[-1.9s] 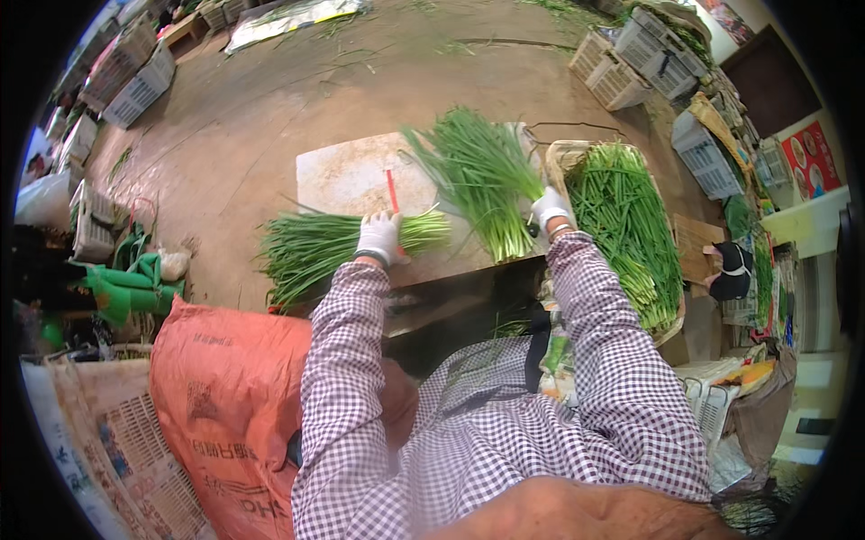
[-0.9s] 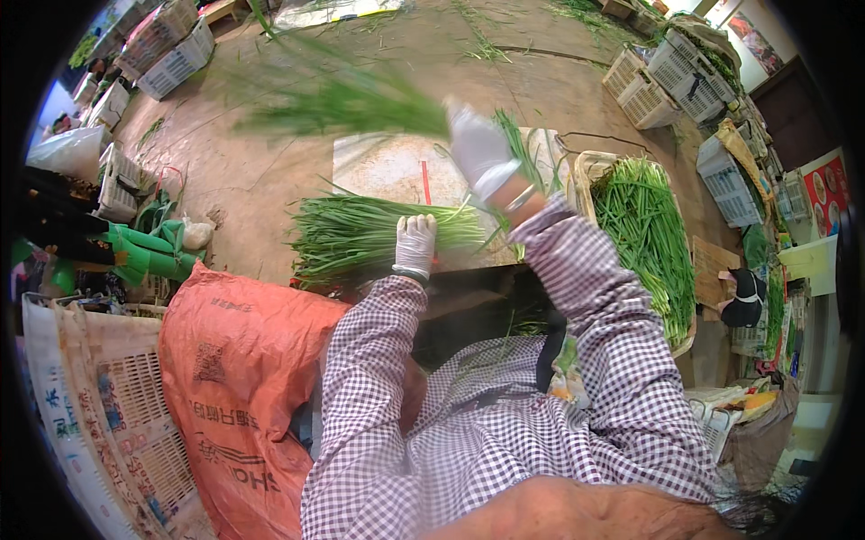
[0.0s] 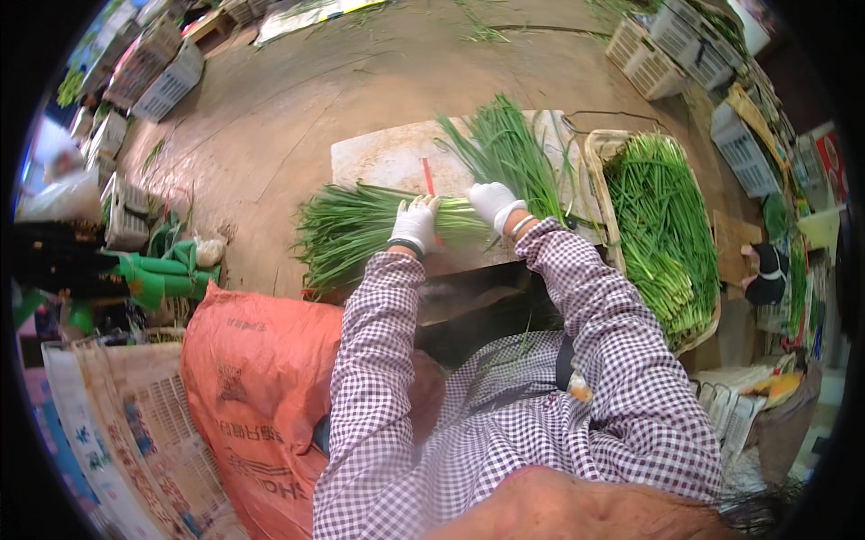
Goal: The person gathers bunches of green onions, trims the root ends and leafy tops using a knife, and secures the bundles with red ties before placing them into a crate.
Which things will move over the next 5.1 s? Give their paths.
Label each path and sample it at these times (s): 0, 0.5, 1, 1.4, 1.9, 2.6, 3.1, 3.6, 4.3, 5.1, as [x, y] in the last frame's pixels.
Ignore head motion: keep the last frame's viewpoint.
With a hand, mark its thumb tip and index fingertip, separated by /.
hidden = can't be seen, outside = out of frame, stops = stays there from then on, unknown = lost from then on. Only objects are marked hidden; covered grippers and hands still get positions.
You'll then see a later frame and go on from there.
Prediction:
left hand: [442, 249]/[436, 196] [438, 248]/[437, 201] [434, 236]/[439, 206] [435, 242]/[439, 214] [442, 255]/[439, 205] [442, 250]/[435, 207] [437, 259]/[435, 204] [439, 256]/[433, 201] [442, 256]/[426, 212] [446, 255]/[432, 210]
right hand: [475, 199]/[476, 199] [494, 209]/[493, 203] [490, 186]/[483, 184] [455, 185]/[447, 184] [466, 204]/[467, 203] [465, 233]/[465, 204] [498, 207]/[495, 190] [452, 246]/[449, 204] [443, 247]/[441, 210] [419, 175]/[426, 167]

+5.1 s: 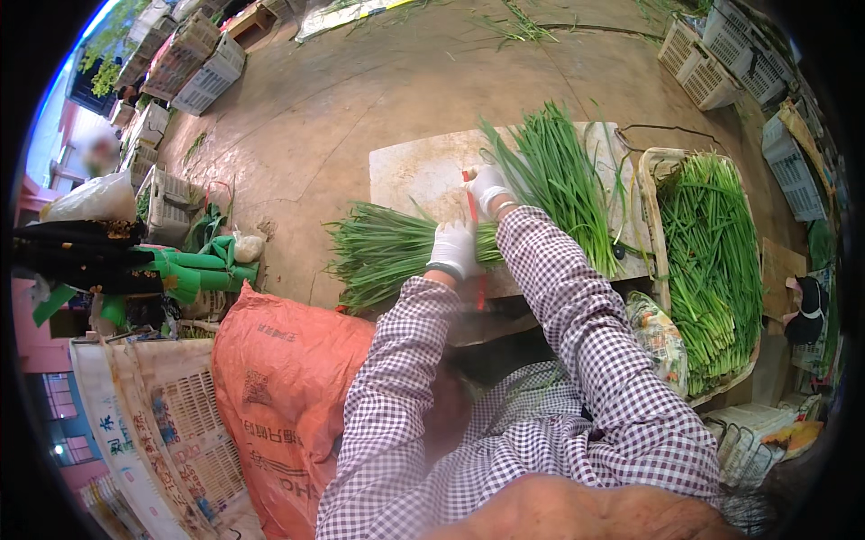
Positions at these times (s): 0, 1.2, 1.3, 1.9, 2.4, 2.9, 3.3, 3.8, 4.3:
thick bundle of green onions: [412, 247] [419, 243] [414, 245] [409, 246] [416, 250] [412, 237] [407, 224] [401, 236] [393, 242]
red tie strip: [473, 209] [479, 235] [475, 233] [472, 240] [477, 233] [476, 228] [477, 236] [479, 244] hidden
left hand: [481, 270]/[469, 223] [473, 272]/[473, 217] [469, 264]/[467, 218] [478, 265]/[471, 220] [485, 262]/[473, 225] [473, 210]/[467, 209] [476, 205]/[475, 201] [480, 212]/[476, 206] [493, 236]/[492, 228]
right hand: [459, 186]/[466, 177] [482, 264]/[486, 263] [471, 259]/[475, 259] [479, 243]/[479, 238] [485, 249]/[481, 240] [484, 228]/[482, 221] [482, 217]/[482, 211] [480, 236]/[480, 233] [450, 267]/[443, 260]

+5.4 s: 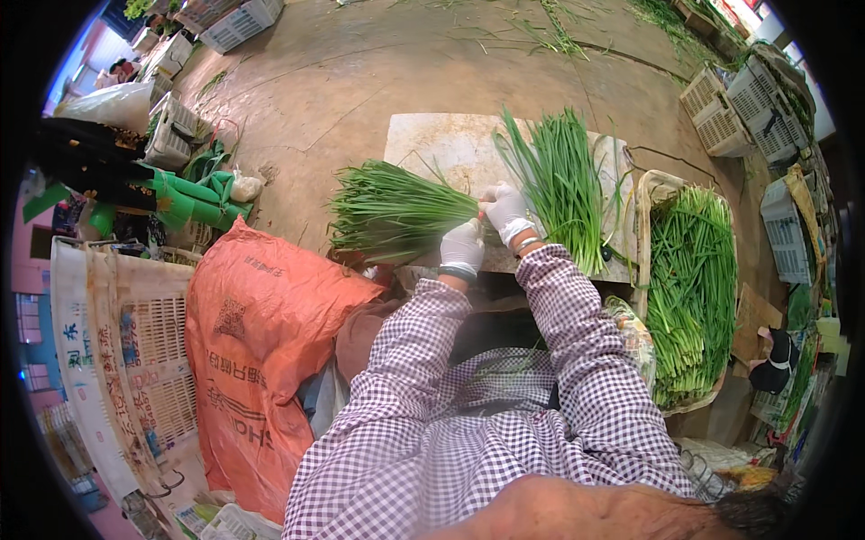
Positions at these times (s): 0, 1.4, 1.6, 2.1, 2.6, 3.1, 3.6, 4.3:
thick bundle of green onions: [422, 212] [423, 220] [416, 228] stops
red tie strip: [481, 212] [464, 226] hidden hidden hidden [459, 219] stops
left hand: [482, 228]/[476, 231] [458, 247]/[449, 192] [481, 246]/[472, 190] [480, 229]/[469, 199] [485, 229]/[473, 199] [531, 257]/[529, 235] [575, 255]/[553, 250] [551, 253]/[551, 256]
right hand: [480, 206]/[484, 204] [609, 248]/[607, 249] [603, 248]/[602, 247] [607, 234]/[607, 233] [638, 242]/[637, 241] [619, 265]/[618, 263] [563, 261]/[561, 262] [583, 252]/[581, 247]

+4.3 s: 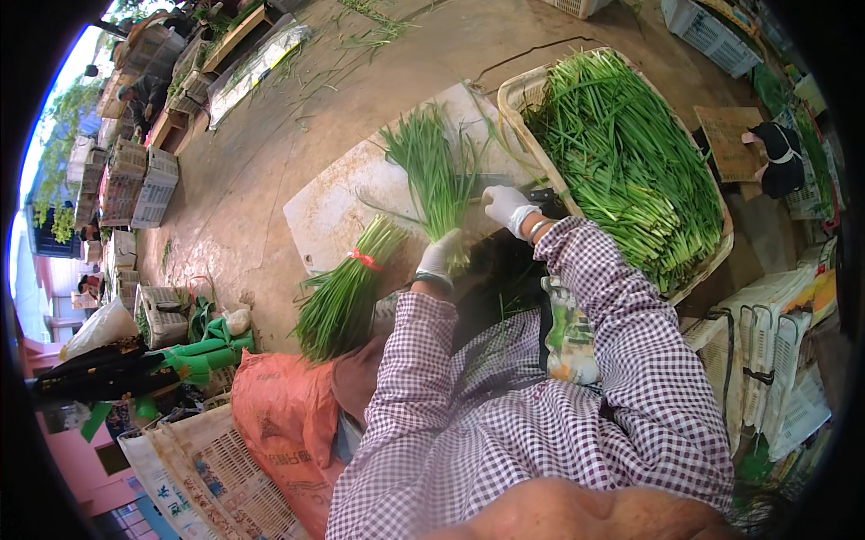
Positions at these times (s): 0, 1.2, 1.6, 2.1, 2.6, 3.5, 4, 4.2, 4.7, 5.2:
loose bunch of green onions: [435, 182] [453, 265] [400, 258] [346, 328] [426, 284] [477, 248] [457, 253] [440, 258] [452, 218] [442, 221]
left hand: [454, 229]/[460, 230] [493, 325]/[487, 309] [463, 295]/[439, 252] [396, 291]/[395, 281] [309, 336]/[302, 325] [404, 377]/[403, 371] [373, 349]/[372, 348] [367, 347]/[365, 347] [347, 344]/[340, 346] [383, 354]/[381, 357]
right hand: [491, 204]/[489, 200] [454, 286]/[449, 285] [443, 286]/[442, 266] [450, 315]/[442, 270] [516, 208]/[519, 208] [601, 196]/[587, 173] [591, 216]/[575, 187] [572, 227]/[566, 206] [575, 218]/[569, 197] [564, 213]/[553, 192]

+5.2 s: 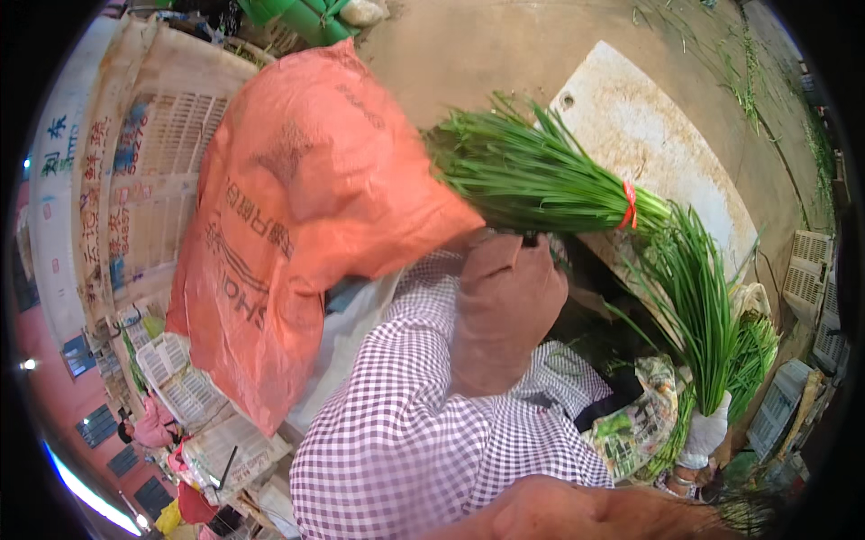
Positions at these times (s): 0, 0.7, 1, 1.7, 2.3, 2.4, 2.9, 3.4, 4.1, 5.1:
thick bundle of green onions: [551, 185] [551, 185] [551, 185] [551, 185] [551, 185] [551, 185] [551, 185] [551, 185] [569, 183] [562, 180]
loose bunch of green onions: [696, 310] [721, 363] [779, 374] [704, 165] hidden hidden [621, 115] stops
red tie strip: hidden [380, 323] [553, 380] [533, 83] [643, 113] [639, 116] [644, 115] [657, 109] stops
cleaver with black handle: [695, 307] [695, 307] [695, 307] [695, 307] [695, 307] [695, 307] [695, 307] [695, 307] [685, 296] [659, 288]
left hand: [475, 244]/[467, 240] [384, 361]/[378, 357] [381, 423]/[379, 441] [503, 154]/[510, 159] [586, 132]/[587, 131] [596, 142]/[598, 141] [606, 156]/[612, 162] [641, 182]/[629, 173] [625, 228]/[650, 205] [627, 255]/[630, 220]
right hand: [701, 403]/[716, 391] [740, 413]/[747, 399] [784, 416]/[789, 405] [741, 223]/[739, 217] unknown

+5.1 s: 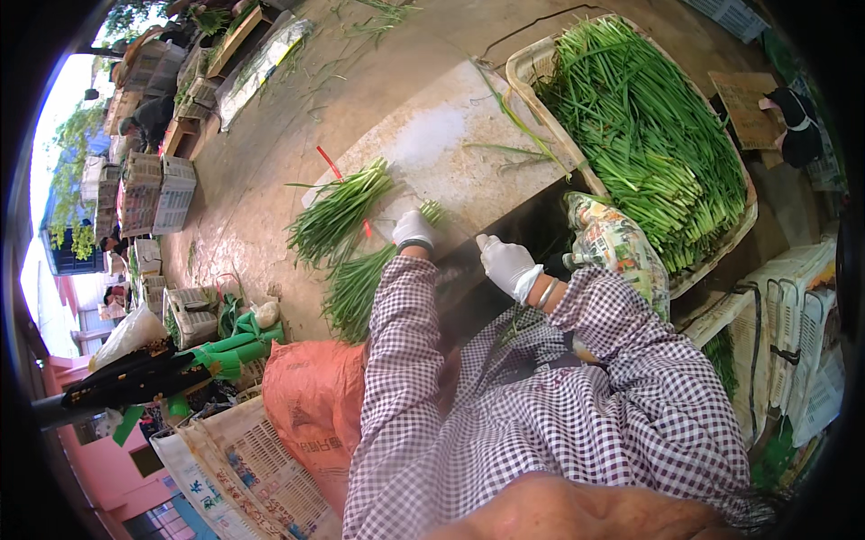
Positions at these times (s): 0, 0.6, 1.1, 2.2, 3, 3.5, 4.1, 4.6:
thick bundle of green onions: [380, 267] [378, 268] [381, 269] [380, 272] [468, 352] [481, 352] [480, 354] [461, 300]
red tie strip: hidden hidden hidden [395, 281] hidden hidden [455, 346] [515, 325]
cleaver with black handle: [453, 223] [434, 208] [437, 214] [469, 211] [481, 215] stops
left hand: [443, 231]/[419, 220] [444, 233]/[414, 216] [440, 232]/[416, 217] [416, 272]/[377, 249] [440, 330]/[428, 309] [463, 333]/[457, 311] [490, 347]/[463, 324] [501, 354]/[512, 348]
right hand: [486, 252]/[487, 246] [464, 238]/[464, 234] [467, 240]/[467, 237] [491, 199]/[488, 197] [425, 370]/[401, 364] [441, 319]/[420, 313] [470, 204]/[473, 191] [494, 295]/[476, 319]

